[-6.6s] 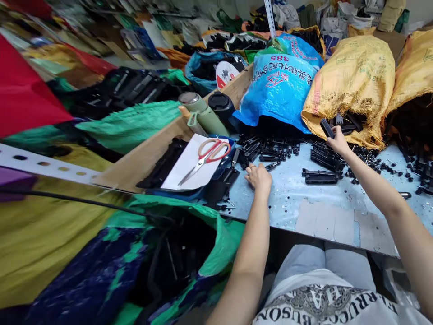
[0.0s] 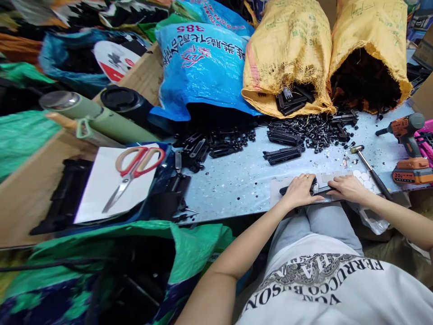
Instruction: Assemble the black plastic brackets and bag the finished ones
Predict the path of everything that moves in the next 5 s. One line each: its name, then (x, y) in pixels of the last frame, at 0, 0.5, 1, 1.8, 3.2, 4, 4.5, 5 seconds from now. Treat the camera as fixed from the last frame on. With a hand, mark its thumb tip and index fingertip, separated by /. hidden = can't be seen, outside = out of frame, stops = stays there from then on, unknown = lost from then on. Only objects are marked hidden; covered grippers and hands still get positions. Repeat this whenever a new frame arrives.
black bracket channel body: (298, 188) (296, 189) (311, 182) (308, 183) (303, 191) (318, 182) (318, 185) (316, 187)
left hand: (323, 196)/(315, 180) (319, 195)/(313, 183) (315, 150)/(317, 150) (291, 180)/(289, 184) (302, 199)/(299, 205) (319, 197)/(317, 180) (311, 174)/(304, 179) (309, 177)/(303, 182)
right hand: (328, 192)/(332, 187) (327, 189)/(329, 183) (322, 151)/(321, 149) (329, 177)/(326, 179) (293, 190)/(287, 186) (331, 190)/(336, 177) (319, 190)/(326, 177) (318, 196)/(320, 181)

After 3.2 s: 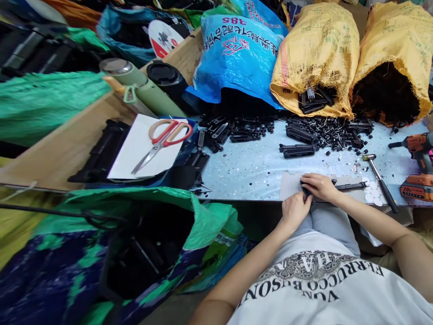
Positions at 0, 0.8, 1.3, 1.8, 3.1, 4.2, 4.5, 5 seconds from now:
black bracket channel body: (311, 189) (327, 183) (327, 185) (326, 187) (306, 166) (302, 152) stops
long black support arm: (350, 187) (340, 187) (346, 187) (347, 187) hidden hidden hidden hidden
short black link arm: hidden hidden hidden hidden hidden (295, 160) (301, 167) (314, 170)
left hand: (310, 196)/(306, 201) (327, 197)/(327, 180) (323, 173)/(314, 177) (321, 176)/(313, 180) (309, 175)/(311, 166) (296, 161)/(291, 153) (305, 170)/(305, 166) (317, 173)/(319, 162)
right hand: (304, 185)/(299, 181) (339, 192)/(344, 181) (328, 190)/(336, 179) (327, 195)/(330, 182) (312, 119)/(311, 118) (329, 180)/(327, 167) (334, 186)/(332, 176) (325, 175)/(319, 158)

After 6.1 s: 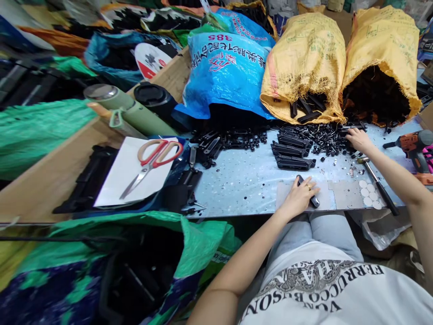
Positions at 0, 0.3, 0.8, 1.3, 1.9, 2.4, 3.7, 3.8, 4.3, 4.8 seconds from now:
black bracket channel body: (309, 191) (305, 191) (306, 188) (305, 192) (316, 187) (316, 187) (320, 188) (322, 200) (315, 207) (313, 196)
long black support arm: (352, 132) (351, 132) (331, 195) (328, 195) (339, 190) (339, 190) (335, 189) (337, 200) (330, 205) (333, 188)
left hand: (306, 196)/(319, 191) (305, 193)/(314, 190) (316, 189)/(317, 184) (326, 203)/(320, 187) (338, 162)/(335, 154) (315, 168)/(314, 168) (323, 188)/(313, 187) (323, 194)/(314, 197) (309, 194)/(304, 206) (306, 184)/(301, 193)
right hand: (349, 141)/(343, 140) (353, 139)/(346, 141) (336, 195)/(333, 189) (332, 198)/(334, 193) (338, 165)/(337, 163) (337, 170)/(333, 169) (336, 192)/(344, 188) (340, 200)/(345, 197) (325, 197)/(332, 203) (315, 206)/(313, 189)

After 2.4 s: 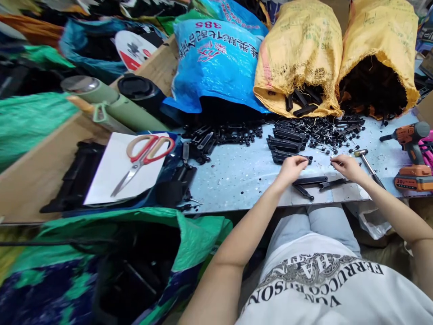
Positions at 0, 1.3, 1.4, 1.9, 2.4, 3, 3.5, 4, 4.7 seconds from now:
black bracket channel body: (311, 181) (316, 181) (319, 192) (311, 200) (309, 189) (324, 225) (290, 165) stops
long black support arm: (334, 184) (332, 182) (333, 193) (326, 198) (329, 182) hidden hidden hidden hidden
left hand: (311, 162)/(310, 162) (320, 182)/(310, 181) (319, 187)/(311, 190) (305, 187)/(301, 199) (303, 178)/(298, 186) (304, 230)/(321, 218) (301, 172)/(304, 164) (228, 140)/(229, 138) (293, 181)/(294, 181)
right hand: (333, 164)/(330, 163) (333, 185)/(340, 181) (336, 193)/(341, 190) (321, 190)/(328, 196) (311, 199)/(309, 183) (323, 208)/(307, 208) (306, 123)/(303, 116) (299, 124)/(289, 121) (311, 173)/(309, 164)

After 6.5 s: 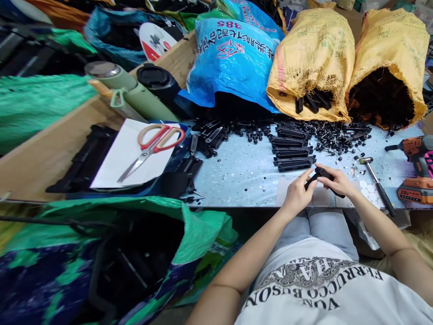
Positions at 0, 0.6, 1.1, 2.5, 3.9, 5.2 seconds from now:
black bracket channel body: (328, 180) (324, 181) (327, 186) (304, 189) (316, 184) (317, 190)
short black link arm: (311, 181) (312, 178) hidden hidden (309, 192) hidden
long black support arm: hidden hidden (357, 131) (331, 192) (333, 190) (336, 192)
left hand: (315, 181)/(316, 170) (313, 177)/(316, 166) (318, 187)/(328, 181) (328, 199)/(322, 186) (296, 178)/(299, 180) (323, 195)/(317, 188)
right hand: (320, 179)/(314, 165) (317, 179)/(314, 163) (352, 133)/(364, 129) (337, 193)/(341, 189) (336, 182)/(333, 185) (334, 196)/(345, 189)

